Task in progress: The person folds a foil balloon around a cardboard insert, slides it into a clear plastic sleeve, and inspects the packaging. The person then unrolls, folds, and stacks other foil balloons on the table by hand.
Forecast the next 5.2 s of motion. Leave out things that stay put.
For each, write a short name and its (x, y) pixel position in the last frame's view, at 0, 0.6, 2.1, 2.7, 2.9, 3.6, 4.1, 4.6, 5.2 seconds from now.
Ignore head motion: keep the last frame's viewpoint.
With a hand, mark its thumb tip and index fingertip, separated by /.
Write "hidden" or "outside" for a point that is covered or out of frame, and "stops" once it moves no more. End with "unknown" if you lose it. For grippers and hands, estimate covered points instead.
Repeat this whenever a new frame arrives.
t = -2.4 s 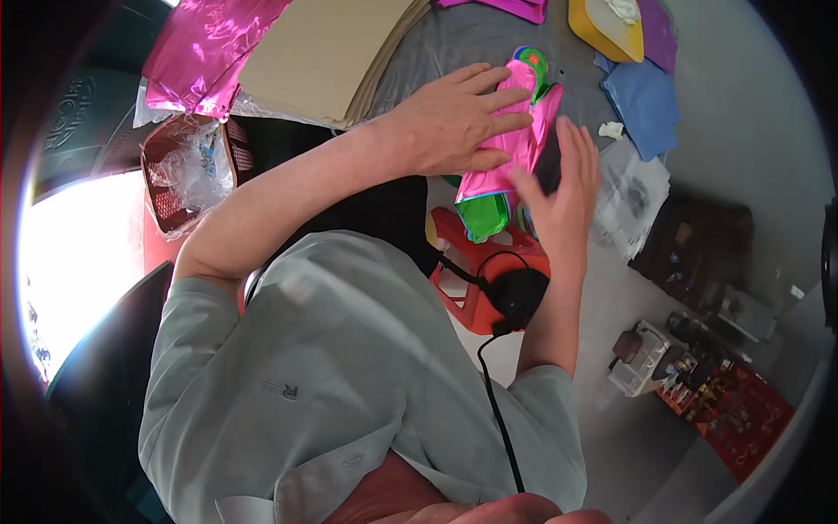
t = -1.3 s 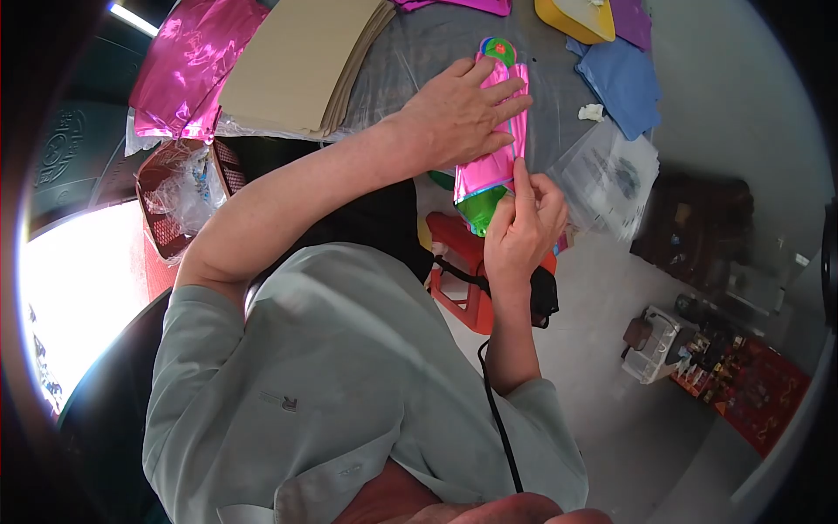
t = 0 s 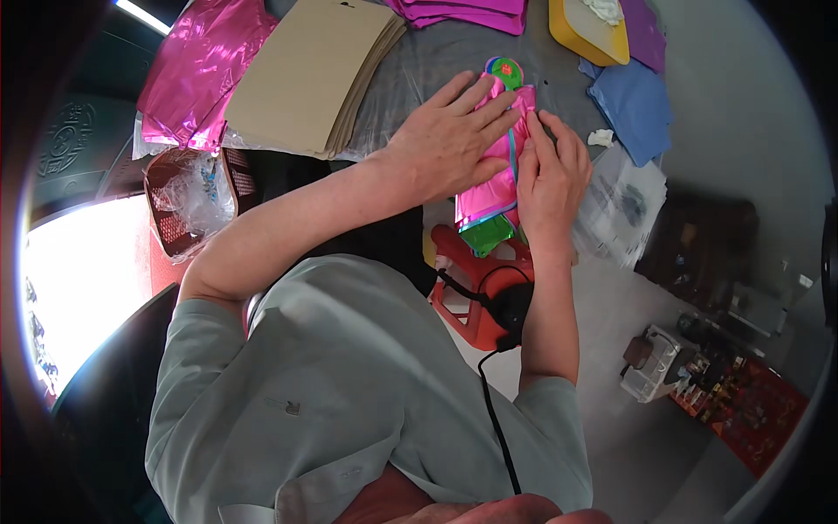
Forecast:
pink foil balloon bundle: (498, 164) (495, 166) (495, 154) (492, 152) (495, 152) (494, 151) (504, 129) (515, 104) (509, 101)
left hand: (502, 161)/(513, 107) (505, 163)/(513, 105) (504, 147)/(514, 94) (460, 170)/(487, 132) (440, 193)/(482, 157) (446, 194)/(487, 164) (456, 174)/(481, 150) (481, 123)/(485, 82) (478, 128)/(484, 71)
right hand: (533, 143)/(531, 116) (527, 150)/(524, 101) (539, 204)/(533, 166) (497, 200)/(495, 167) (488, 204)/(493, 167) (491, 204)/(509, 161) (519, 175)/(518, 155) (528, 126)/(526, 134) (526, 115)/(525, 122)

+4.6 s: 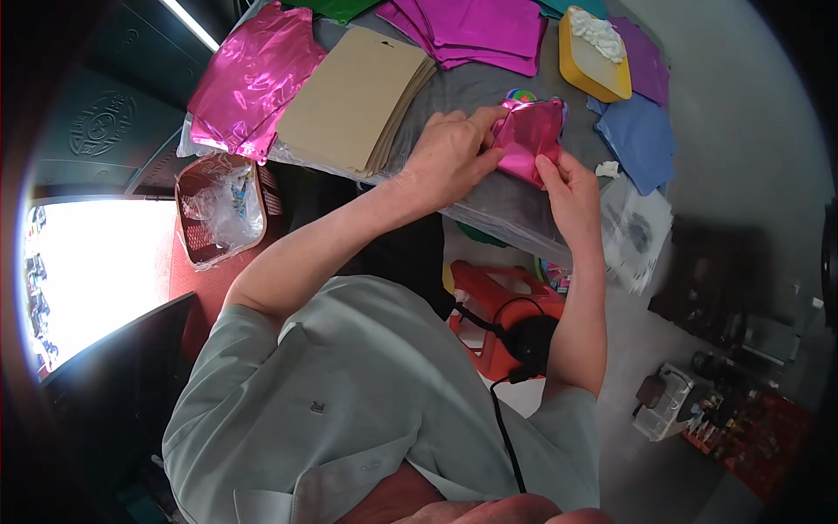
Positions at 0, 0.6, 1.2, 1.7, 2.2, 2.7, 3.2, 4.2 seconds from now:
left hand: (499, 153)/(503, 118) (497, 158)/(502, 108) (487, 162)/(501, 125) (514, 211)/(519, 160) (514, 215)/(523, 162) (512, 214)/(523, 161) (511, 215)/(525, 164) (496, 161)/(509, 145)
right hand: (540, 158)/(539, 166) (539, 149)/(538, 155) (535, 150)/(540, 151) (544, 146)/(547, 145) (544, 143)/(550, 146) (542, 141)/(543, 140) (538, 136)/(540, 135) (538, 127)/(550, 118)

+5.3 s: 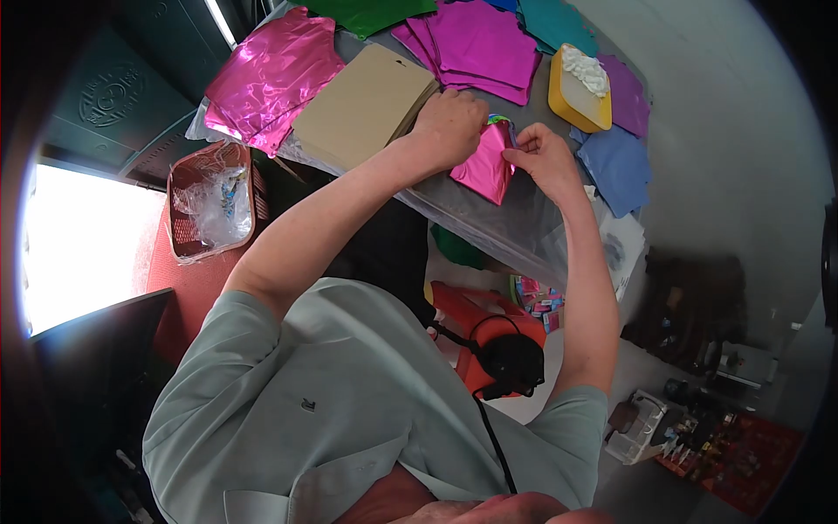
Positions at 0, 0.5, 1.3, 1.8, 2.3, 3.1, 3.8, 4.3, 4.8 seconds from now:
pink foil balloon bundle: (486, 161) (484, 167) (482, 173) (478, 178) (486, 177) (463, 191) (464, 212) (512, 165) (503, 172)
cardboard insert with blue label: (363, 105) (363, 105) (363, 105) (363, 105) (363, 105) (363, 105) (366, 107) (369, 109) (476, 180)
left hand: (473, 126)/(474, 120) (473, 128)/(476, 116) (469, 141)/(471, 130) (470, 143)/(473, 137) (468, 199)/(483, 160) (442, 195)/(459, 156) (343, 175)/(350, 122) (354, 180)/(382, 147) (451, 229)/(471, 213)
right hand: (506, 155)/(517, 150) (505, 158)/(510, 157) (508, 160)/(513, 156) (511, 171)/(506, 161) (517, 185)/(503, 161) (443, 229)/(476, 166) (472, 223)/(473, 193) (520, 166)/(510, 157) (509, 168)/(501, 167)

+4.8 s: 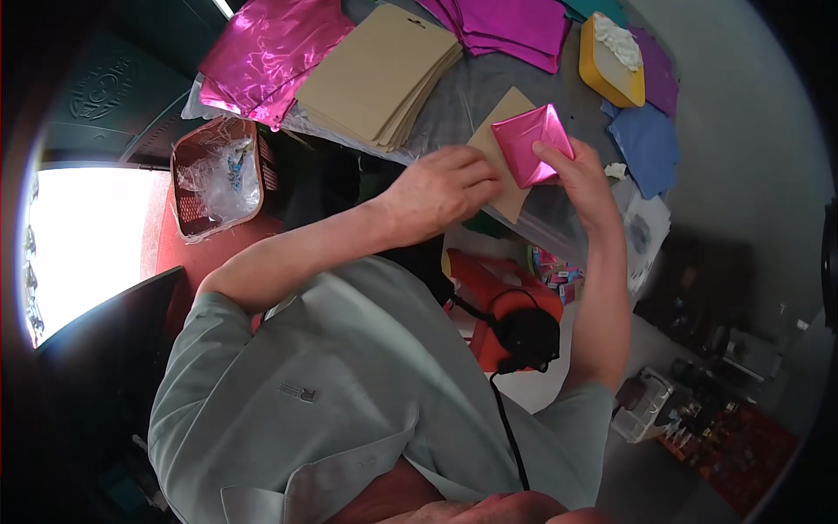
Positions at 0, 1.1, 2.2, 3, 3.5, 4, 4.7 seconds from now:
pink foil balloon bundle: (533, 145) (531, 143) (511, 152) (510, 154) (516, 153) (520, 153) (522, 155)
cardboard insert with blue label: (503, 152) (501, 144) (511, 144) (514, 142) (522, 140) stops
small white adhesive piece: hidden hidden hidden hidden hidden (605, 33) (538, 125)
left hand: (476, 206)/(498, 190) (460, 224)/(493, 184) (486, 211)/(508, 174) (474, 217)/(518, 188) (491, 213)/(522, 186) (491, 188)/(514, 182) (496, 181)/(528, 123)
right hand: (540, 142)/(531, 139) (529, 140)/(525, 136) (536, 144)/(536, 142) (532, 148)/(538, 148) (588, 94)/(590, 99) (602, 35)/(609, 43) (550, 129)/(547, 127)

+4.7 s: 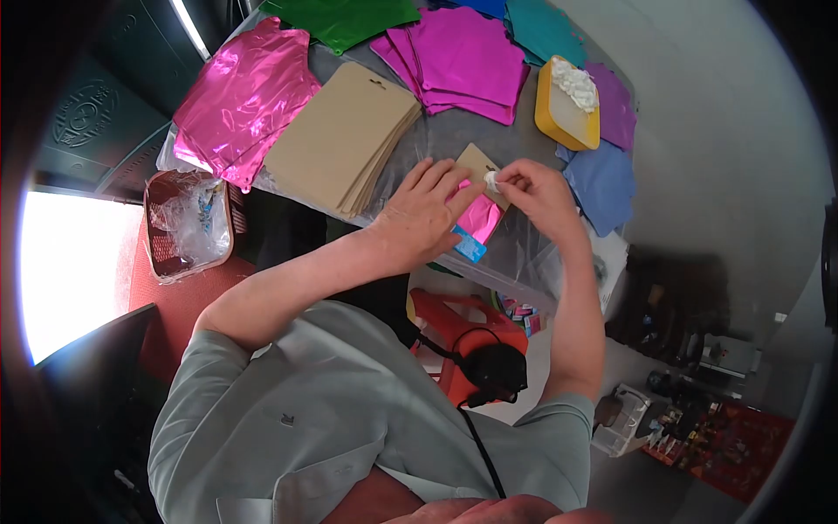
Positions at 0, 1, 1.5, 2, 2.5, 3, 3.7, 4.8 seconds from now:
pink foil balloon bundle: (477, 214) (478, 217) (476, 216) (468, 213) (476, 241) (496, 286) (515, 364) (640, 317)
cardboard insert with blue label: (477, 200) (478, 207) (477, 205) (472, 203) (476, 228) (492, 280) (509, 351) (645, 303)
clear plastic sleeve: (602, 269) (602, 269) (602, 269) (602, 269) (602, 269) (602, 269) (595, 282) (537, 210)
left hand: (452, 238)/(482, 183) (451, 238)/(480, 186) (450, 238)/(479, 186) (455, 235)/(475, 198) (463, 269)/(481, 233) (502, 278)/(518, 257) (563, 286)/(582, 276) (475, 186)/(513, 178)
right hand: (504, 183)/(501, 181) (475, 204)/(470, 203) (483, 200)/(475, 188) (490, 204)/(493, 198) (457, 295)/(448, 302) (477, 288)/(466, 281) (519, 365)/(513, 344) (639, 322)/(645, 308)

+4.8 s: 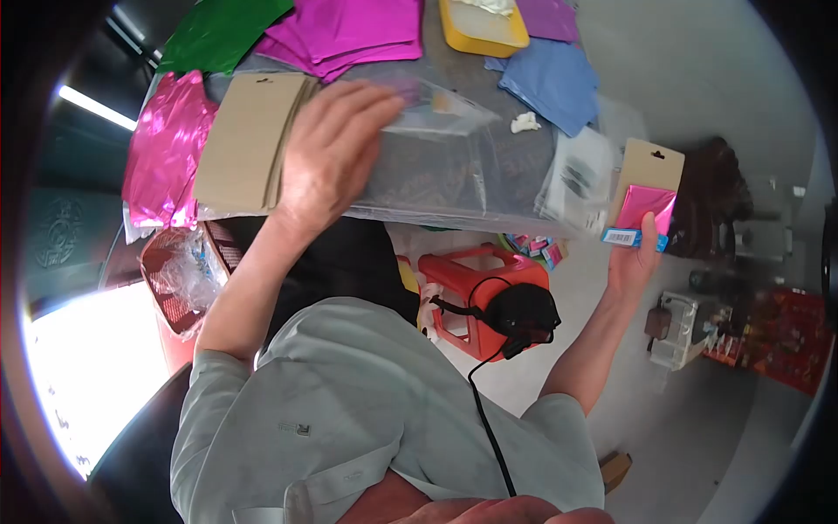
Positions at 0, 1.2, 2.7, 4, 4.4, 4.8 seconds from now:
pink foil balloon bundle: (646, 212) (473, 243) (471, 253) (437, 238) (431, 246) (427, 241)
cardboard insert with blue label: (646, 194) (458, 237) (454, 249) (427, 227) stops
clear plastic sleeve: (439, 121) (382, 149) (373, 158) (378, 145) (377, 141) (372, 136)
left hand: (369, 128)/(397, 100) (390, 187)/(384, 174) (382, 198)/(378, 188) (370, 197)/(374, 185) stops
right hand: (646, 218)/(648, 201) (477, 240)/(464, 222) (474, 247)/(461, 232) (440, 241)/(433, 228) (437, 250)/(432, 248) (433, 239)/(428, 250)

